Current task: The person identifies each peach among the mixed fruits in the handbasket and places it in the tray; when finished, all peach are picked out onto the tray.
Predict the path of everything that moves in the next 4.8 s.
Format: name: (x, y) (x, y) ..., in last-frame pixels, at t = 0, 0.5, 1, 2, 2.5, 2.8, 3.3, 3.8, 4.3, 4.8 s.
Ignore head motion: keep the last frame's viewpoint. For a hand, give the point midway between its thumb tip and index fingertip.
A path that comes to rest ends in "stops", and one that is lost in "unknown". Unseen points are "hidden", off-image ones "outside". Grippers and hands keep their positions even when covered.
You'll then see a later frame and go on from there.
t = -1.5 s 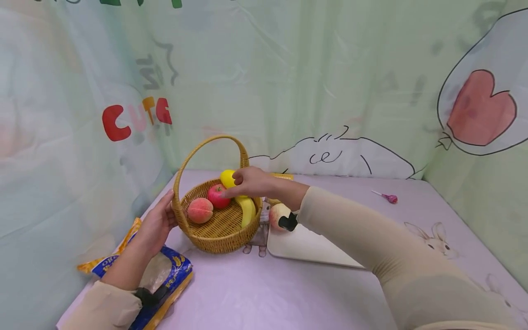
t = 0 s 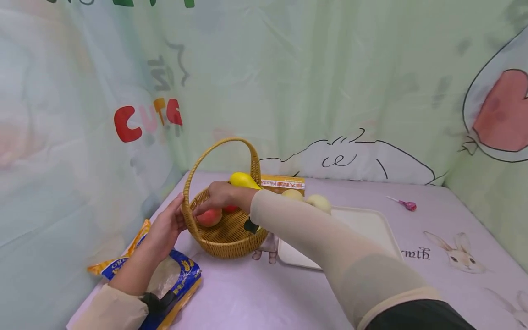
pink peach: (209, 215) (207, 219) (206, 219) (206, 205) (218, 202) (222, 200) (236, 195) (256, 191) (280, 193) (303, 197)
right hand: (215, 209) (215, 215) (216, 215) (218, 207) (229, 204) (233, 202) (246, 196) (266, 191) (288, 192) (312, 195)

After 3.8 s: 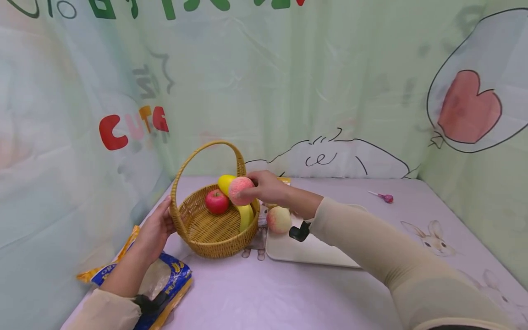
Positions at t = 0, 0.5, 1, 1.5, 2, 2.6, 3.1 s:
pink peach: (241, 191) (264, 191) (286, 194) (302, 205) (306, 218) (307, 222) (316, 223)
right hand: (251, 190) (272, 190) (294, 192) (312, 204) (316, 217) (319, 217) (323, 205)

